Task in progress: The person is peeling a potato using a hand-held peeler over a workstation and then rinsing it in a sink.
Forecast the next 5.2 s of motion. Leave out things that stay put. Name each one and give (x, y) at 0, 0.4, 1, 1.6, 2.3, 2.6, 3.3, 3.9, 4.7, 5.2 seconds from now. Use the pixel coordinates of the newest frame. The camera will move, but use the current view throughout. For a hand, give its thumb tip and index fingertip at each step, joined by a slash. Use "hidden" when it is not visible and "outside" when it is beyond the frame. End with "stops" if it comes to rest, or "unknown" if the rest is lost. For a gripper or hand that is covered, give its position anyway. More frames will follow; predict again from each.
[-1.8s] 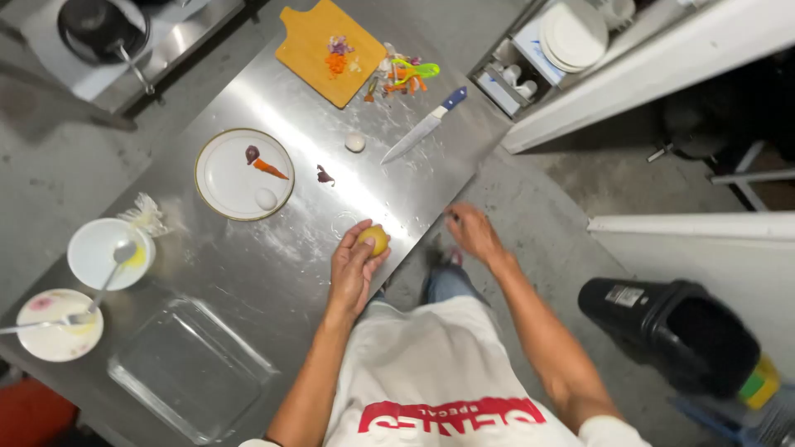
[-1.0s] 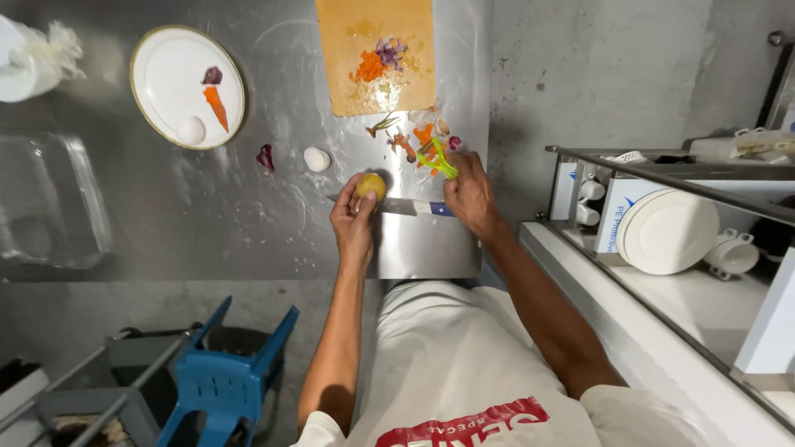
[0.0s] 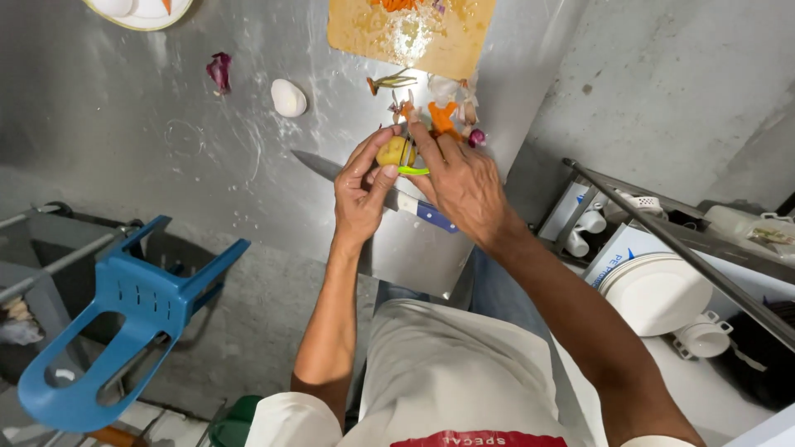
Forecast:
small yellow potato: (394, 153) (388, 152) (384, 156) (371, 163) (368, 162) (374, 164) (375, 166) (373, 153) (384, 158) (386, 161)
green vegetable peeler: (416, 160) (408, 164) (401, 165) (431, 149) (377, 144) (349, 150) (374, 166) (385, 155) (354, 169) (353, 187)
left hand: (395, 166)/(388, 131) (389, 163)/(380, 132) (373, 169)/(364, 150) (379, 176)/(355, 151) (362, 175)/(354, 145) (380, 182)/(363, 139) (383, 181)/(365, 146) (360, 168)/(355, 137) (383, 175)/(367, 137) (389, 181)/(369, 148)
right hand: (407, 177)/(415, 114) (408, 175)/(413, 113) (407, 176)/(417, 141) (413, 180)/(438, 127) (401, 167)/(407, 114) (382, 193)/(386, 115) (393, 193)/(389, 130) (400, 181)/(415, 138) (395, 182)/(384, 116) (406, 181)/(389, 114)

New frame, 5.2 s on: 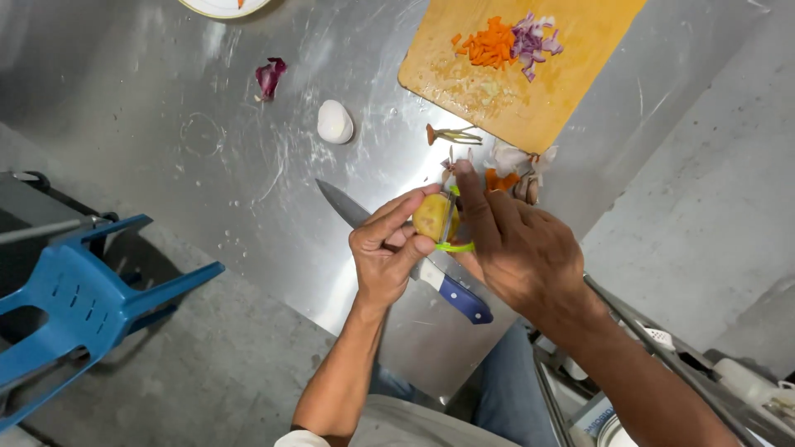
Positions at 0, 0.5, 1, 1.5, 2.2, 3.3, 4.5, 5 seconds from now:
small yellow potato: (434, 216) (430, 213) (415, 224) (414, 221) (416, 232) (410, 230) (403, 269) (390, 239)
green vegetable peeler: (455, 228) (455, 233) (452, 245) (495, 239) (442, 249) (474, 244) (441, 276) (438, 262)
left hand: (430, 241)/(418, 196) (426, 235)/(407, 199) (398, 247)/(401, 206) (410, 243)/(388, 210) (414, 248)/(397, 222) (384, 247)/(387, 215) (419, 303)/(389, 240) (417, 272)/(363, 220)
right hand: (450, 246)/(464, 160) (455, 237)/(467, 176) (452, 249)/(462, 195) (458, 277)/(494, 204) (440, 238)/(429, 181) (455, 252)/(460, 205) (452, 289)/(448, 204) (437, 263)/(438, 196)

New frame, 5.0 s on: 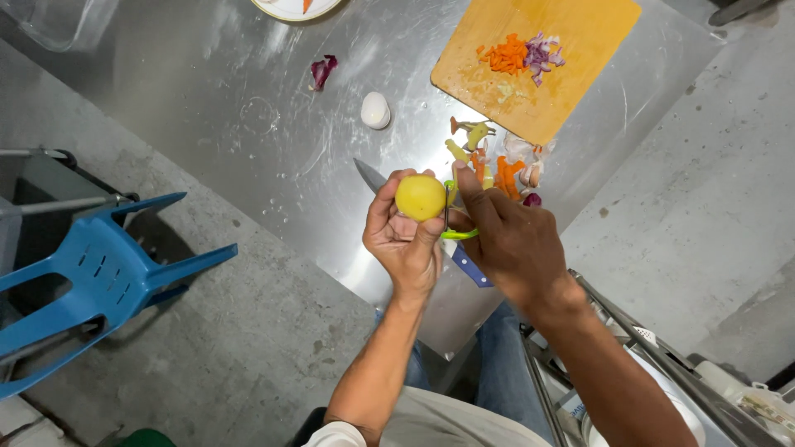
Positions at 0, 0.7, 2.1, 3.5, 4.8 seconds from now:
small yellow potato: (420, 197) (422, 194) (433, 195) (441, 208) (437, 197)
left hand: (439, 223)/(399, 183) (418, 227)/(406, 168) (427, 214)/(420, 183) (436, 227)/(435, 188) (419, 200)/(424, 178)
right hand: (454, 220)/(461, 163) (449, 221)/(478, 146) (462, 225)/(477, 162) (461, 223)/(468, 146) (468, 226)/(475, 171)

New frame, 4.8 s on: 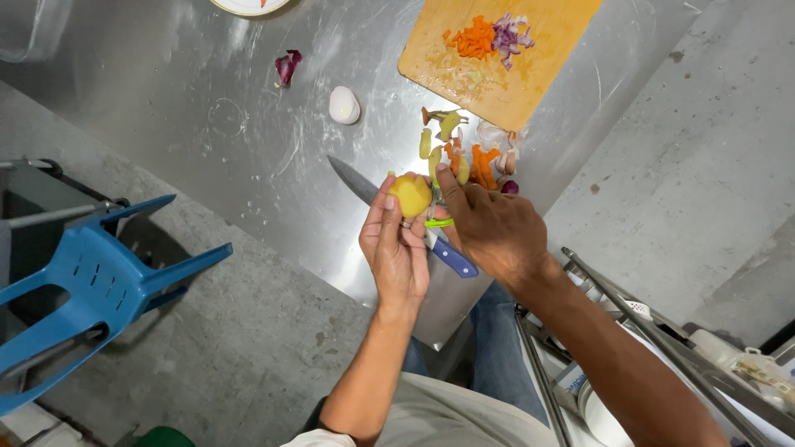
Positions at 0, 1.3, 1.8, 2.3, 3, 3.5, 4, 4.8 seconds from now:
left hand: (389, 200)/(394, 176) (405, 218)/(393, 188) (380, 204)/(393, 177) (396, 210)/(395, 172) (398, 211)/(401, 180) (411, 214)/(409, 181) (386, 206)/(392, 178) (397, 212)/(398, 176)
right hand: (442, 223)/(444, 167) (432, 223)/(421, 159) (432, 216)/(434, 163) (427, 229)/(451, 150) (431, 225)/(435, 157) (435, 227)/(445, 159) (444, 224)/(450, 174) (436, 233)/(453, 157)

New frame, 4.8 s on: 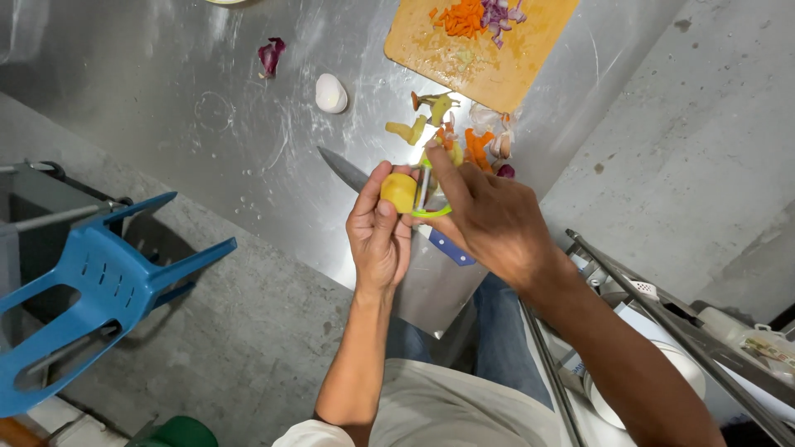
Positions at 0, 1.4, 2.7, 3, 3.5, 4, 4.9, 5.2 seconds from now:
small yellow potato: (399, 192) (384, 185) (401, 207) (398, 196) (393, 200) (406, 211) (406, 218) (387, 195)
green vegetable peeler: (430, 195) (452, 192) (433, 214) (428, 209) (452, 194) (435, 221) (444, 224) (452, 198)
left hand: (388, 203)/(388, 166) (368, 197)/(376, 166) (389, 219)/(391, 194) (385, 207)/(382, 186) (382, 213)/(376, 174) (387, 227)/(397, 190) (390, 230)/(394, 197) (382, 212)/(366, 172)
right hand: (428, 224)/(441, 145) (438, 209)/(455, 174) (430, 235)/(426, 169) (421, 223)/(421, 170) (423, 226)/(452, 166) (432, 214)/(412, 171) (432, 231)/(433, 173) (427, 230)/(449, 165)

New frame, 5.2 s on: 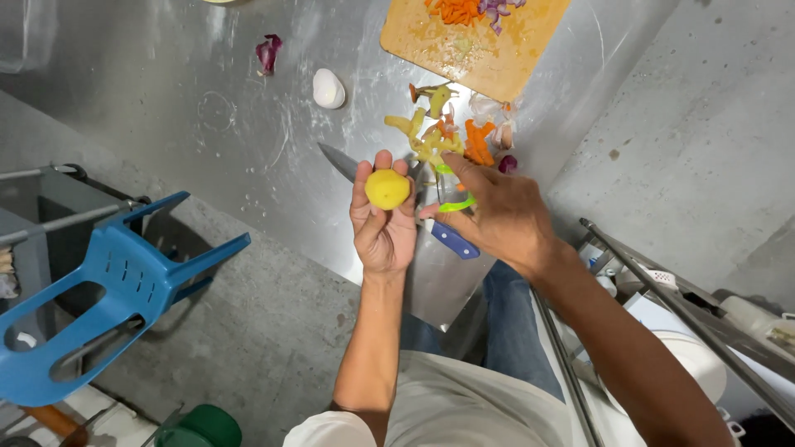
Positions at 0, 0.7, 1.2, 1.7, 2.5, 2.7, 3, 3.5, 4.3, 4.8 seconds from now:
small yellow potato: (388, 189) (414, 189) (408, 184) (410, 182) (415, 175) (417, 174) (412, 163) (420, 164) (416, 184) (409, 174)
green vegetable peeler: (453, 190) (455, 202) (447, 197) (452, 184) (449, 176) (450, 176) (444, 173) (453, 173) (458, 161) (476, 171)
left hand: (383, 206)/(366, 166) (406, 208)/(384, 156) (398, 199)/(394, 169) (402, 202)/(396, 163) (416, 197)/(402, 160) (417, 193)/(403, 159) (408, 173)/(396, 149) (414, 159)/(402, 157) (404, 169)/(413, 164) (417, 189)/(405, 150)
right hand: (428, 223)/(449, 156) (422, 213)/(444, 152) (424, 203)/(441, 146) (437, 197)/(455, 129) (442, 189)/(434, 126) (447, 196)/(435, 128) (443, 178)/(433, 127) (473, 167)/(445, 122) (465, 153)/(436, 129) (445, 199)/(475, 126)

